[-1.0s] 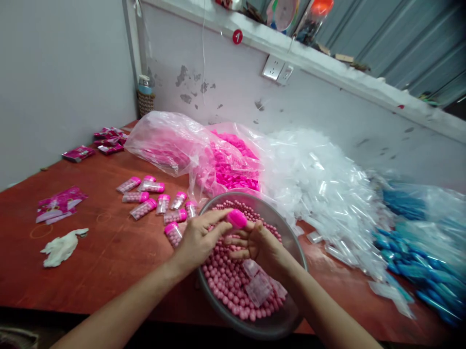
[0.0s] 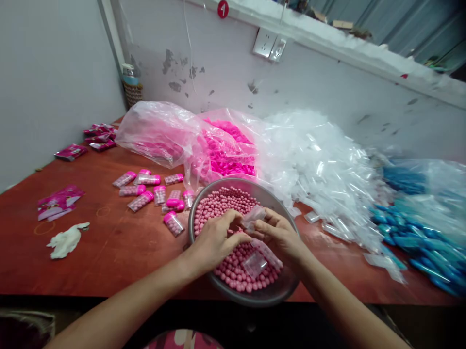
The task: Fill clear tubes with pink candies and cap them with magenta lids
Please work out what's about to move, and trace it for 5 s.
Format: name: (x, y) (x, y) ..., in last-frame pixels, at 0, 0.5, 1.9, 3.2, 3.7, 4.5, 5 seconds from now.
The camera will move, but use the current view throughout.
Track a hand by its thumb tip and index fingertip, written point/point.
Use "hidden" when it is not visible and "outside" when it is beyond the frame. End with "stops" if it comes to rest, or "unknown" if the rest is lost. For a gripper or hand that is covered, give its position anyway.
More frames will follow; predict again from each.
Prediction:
clear plastic tube: (252, 217) (235, 219) (231, 213) (229, 204) (225, 207) (225, 216) (227, 206)
magenta flip lid: hidden hidden hidden hidden (225, 199) (228, 206) (233, 255)
left hand: (248, 234)/(248, 226) (231, 222)/(232, 224) (234, 214)/(237, 209) (226, 205)/(231, 202) (229, 209)/(235, 202) (228, 218)/(236, 213) (225, 205)/(229, 197)
right hand: (254, 223)/(250, 218) (241, 221)/(234, 216) (243, 212)/(236, 203) (229, 164)/(236, 166) (239, 201)/(238, 202) (236, 218)/(232, 210) (238, 216)/(240, 224)

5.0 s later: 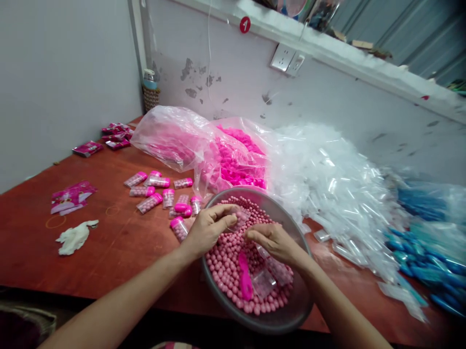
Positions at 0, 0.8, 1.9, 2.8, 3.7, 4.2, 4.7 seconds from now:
clear plastic tube: (240, 218) (241, 218) (244, 223) (239, 226) (240, 235) hidden hidden
magenta flip lid: (245, 276) (245, 276) (245, 239) (248, 224) (258, 229) (247, 232) (211, 202)
left hand: (238, 217)/(242, 209) (241, 228)/(247, 218) (242, 223)/(243, 221) (243, 228)/(253, 219) (245, 228)/(252, 217) (245, 231)/(256, 224) (204, 183)/(197, 168)
right hand: (248, 229)/(250, 237) (258, 214)/(251, 210) (245, 239)/(245, 228) (254, 230)/(246, 215) (272, 234)/(266, 222) (249, 227)/(241, 226) (328, 223)/(316, 218)

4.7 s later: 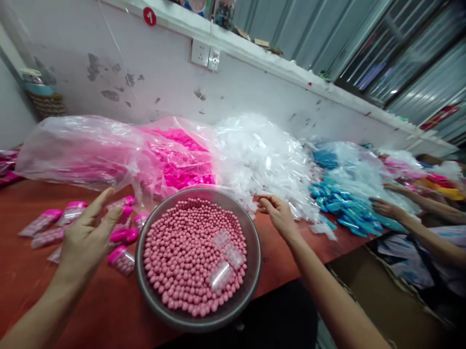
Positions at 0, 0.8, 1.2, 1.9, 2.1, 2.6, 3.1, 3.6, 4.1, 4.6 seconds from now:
magenta flip lid: (156, 218) (97, 195) stops
clear plastic tube: (256, 201) (219, 212) (185, 241) (197, 230) (196, 238) (188, 232) (184, 230) (185, 235) (184, 238) (183, 242)
left hand: (124, 205)/(115, 189) (166, 228)/(169, 214) (159, 228)/(167, 214) (185, 238)/(195, 235) (188, 243)/(194, 238) (179, 235)/(186, 233) (174, 232)/(182, 226) (182, 238)/(191, 231) (180, 247)/(190, 243) (176, 238)/(185, 225)
right hand: (262, 200)/(255, 198) (228, 216)/(220, 215) (181, 246)/(179, 248) (198, 238)/(189, 233) (200, 245)/(200, 242) (190, 176)/(189, 179) (189, 172)/(191, 171) (192, 233)/(178, 226) (190, 247)/(176, 241) (199, 232)/(192, 224)

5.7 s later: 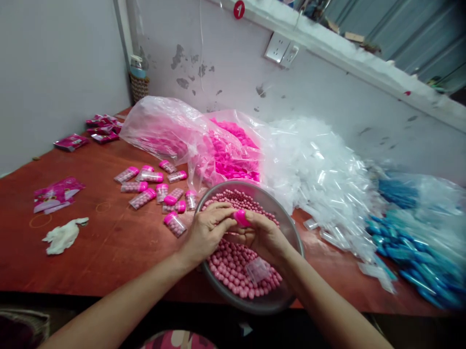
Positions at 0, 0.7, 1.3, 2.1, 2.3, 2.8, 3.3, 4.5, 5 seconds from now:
clear plastic tube: (236, 226) (178, 191) stops
magenta flip lid: (241, 217) (186, 187) stops
clear plastic tube: hidden (259, 236) (242, 220) (232, 206) (235, 210) (231, 207) (236, 213) stops
magenta flip lid: hidden (237, 224) (237, 224) (237, 224) (237, 224) (239, 223) (242, 220) (243, 208) (246, 220)
left hand: (236, 220)/(245, 212) (232, 214)/(234, 200) (240, 225)/(243, 218) (229, 211)/(228, 195) (232, 214)/(239, 207) (229, 211)/(232, 203) (233, 216)/(239, 208) (236, 212)/(239, 207) (236, 215)/(242, 212)
right hand: (244, 214)/(232, 213) (260, 234)/(256, 235) (244, 228)/(240, 210) (234, 216)/(234, 209) (235, 224)/(237, 214) (248, 217)/(246, 221) (254, 216)/(250, 215) (243, 213)/(242, 200) (252, 215)/(244, 209)

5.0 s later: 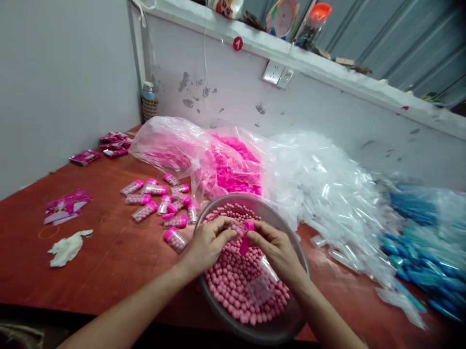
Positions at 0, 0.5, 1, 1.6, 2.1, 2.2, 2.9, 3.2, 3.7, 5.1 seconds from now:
clear plastic tube: (239, 229) (236, 244) (235, 236) (219, 218) (208, 205) (205, 205) (183, 205) stops
magenta flip lid: (247, 236) (244, 242) (249, 231) (244, 241) (215, 196) (199, 191) (187, 196) stops
clear plastic tube: (260, 290) (260, 290) (260, 290) (260, 290) (260, 290) (260, 288) (249, 236) (242, 239) (235, 235) (242, 236)
left hand: (236, 231)/(242, 227) (238, 244)/(249, 236) (234, 231)/(241, 222) (238, 241)/(247, 233) (218, 207)/(219, 192) (214, 202)/(210, 183) (245, 246)/(248, 240) (240, 242)/(245, 232) (227, 230)/(231, 214) (235, 235)/(241, 227)
right hand: (252, 231)/(245, 224) (246, 246)/(250, 250) (256, 248)/(249, 225) (249, 240)/(237, 237) (270, 253)/(255, 233) (269, 286)/(255, 267) (248, 241)/(242, 228) (250, 242)/(241, 236) (235, 246)/(234, 238) (241, 183)/(240, 186)

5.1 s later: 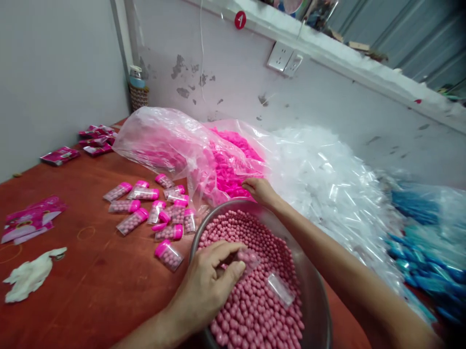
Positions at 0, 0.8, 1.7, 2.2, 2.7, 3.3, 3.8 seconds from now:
clear plastic tube: (248, 258) (245, 257) (245, 281) (238, 263) (219, 235) (173, 219) (173, 219)
magenta flip lid: hidden (254, 227) (260, 286) (244, 247) (223, 217) (185, 210) (185, 210)
clear plastic tube: (280, 289) (280, 289) (280, 289) (280, 289) (280, 289) (268, 269) (240, 258)
left hand: (242, 263)/(249, 250) (246, 264)/(257, 259) (257, 296)/(257, 310) (242, 260)/(249, 261) (220, 237)/(223, 223) (246, 268)/(252, 258) (235, 252)/(236, 230)
right hand: (244, 186)/(242, 190) (259, 246)/(248, 234) (261, 310)/(236, 264) (237, 278)/(245, 238) (267, 280)/(269, 231) (273, 267)/(274, 269) (239, 266)/(238, 260)

